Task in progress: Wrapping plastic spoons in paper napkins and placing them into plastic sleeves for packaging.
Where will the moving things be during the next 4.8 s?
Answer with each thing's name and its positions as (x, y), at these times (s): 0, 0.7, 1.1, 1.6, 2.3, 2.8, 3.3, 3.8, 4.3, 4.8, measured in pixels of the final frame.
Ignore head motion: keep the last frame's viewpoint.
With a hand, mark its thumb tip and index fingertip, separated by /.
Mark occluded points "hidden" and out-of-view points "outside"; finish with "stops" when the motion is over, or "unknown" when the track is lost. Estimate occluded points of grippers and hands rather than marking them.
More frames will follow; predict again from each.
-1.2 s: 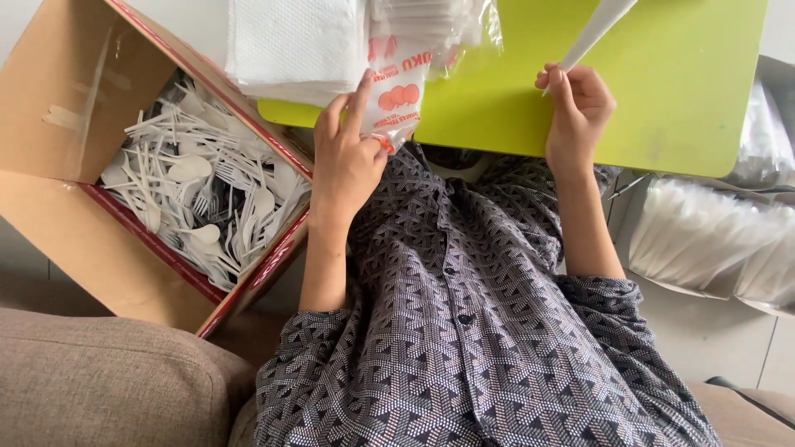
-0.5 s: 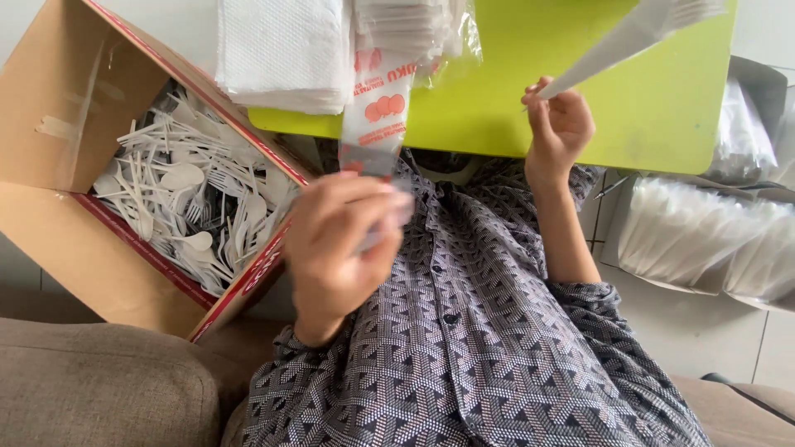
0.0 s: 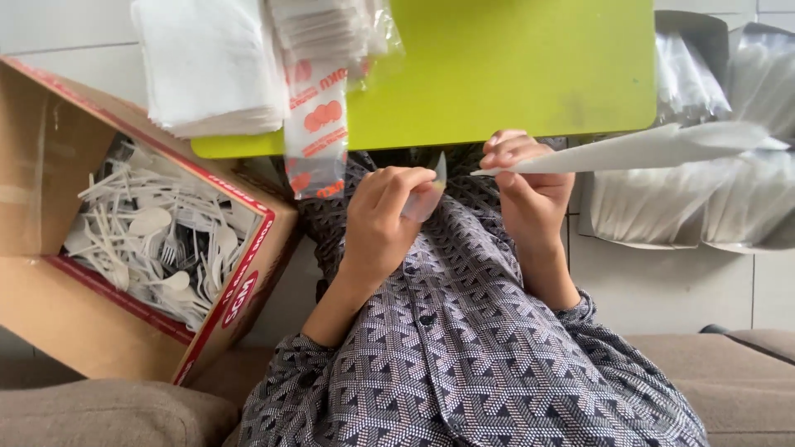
napkin-wrapped plastic spoon and fork: (634, 151) (629, 189) (618, 182) (580, 186) (530, 115) (506, 117) (480, 143) (415, 173) outside outside
clear plastic sleeve: (425, 196) (436, 190) (437, 187) (436, 193) (426, 210) (432, 219) (430, 207) (426, 190) outside outside
left hand: (441, 184)/(436, 174) (445, 179)/(449, 177) (442, 174)/(445, 173) (451, 184)/(453, 165) (448, 194)/(449, 180) (443, 187)/(448, 167) (451, 189)/(455, 169) (435, 150)/(435, 144) outside outside
right hand: (500, 176)/(504, 166) (490, 193)/(493, 183) (482, 197)/(486, 187) (465, 188)/(469, 176) (487, 170)/(483, 130) (509, 152)/(519, 72) (516, 112)/(523, 71) (424, 155)/(409, 128) outside outside

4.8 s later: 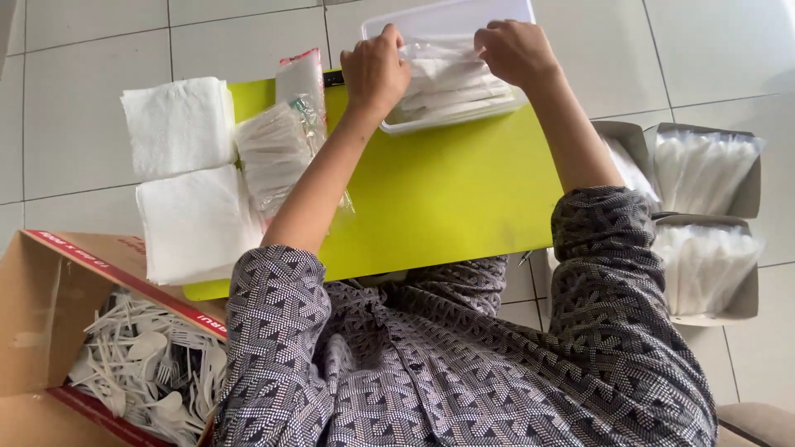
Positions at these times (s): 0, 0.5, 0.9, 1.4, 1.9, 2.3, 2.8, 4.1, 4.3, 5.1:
napkin-wrapped plastic spoon and fork: (440, 60) (430, 70) (432, 75) (428, 73) (426, 73) (429, 72) (434, 74) hidden hidden hidden
clear plastic sleeve: (440, 60) (430, 70) (432, 75) (428, 73) (426, 73) (429, 72) (434, 74) hidden hidden hidden
left hand: (395, 58)/(395, 45) (389, 82)/(392, 79) (392, 104)/(394, 100) (383, 88)/(383, 96) (377, 90)/(376, 90) (383, 93)/(391, 96) (389, 79)/(384, 87) (147, 274)/(155, 261) (138, 424)/(135, 414) (242, 390)/(233, 391)
right hand: (486, 50)/(484, 44) (461, 86)/(461, 84) (461, 87)/(462, 84) (459, 87)/(462, 83) (459, 87)/(465, 84) (459, 87)/(465, 82) (456, 86)/(462, 82) (308, 96)/(318, 94) unknown

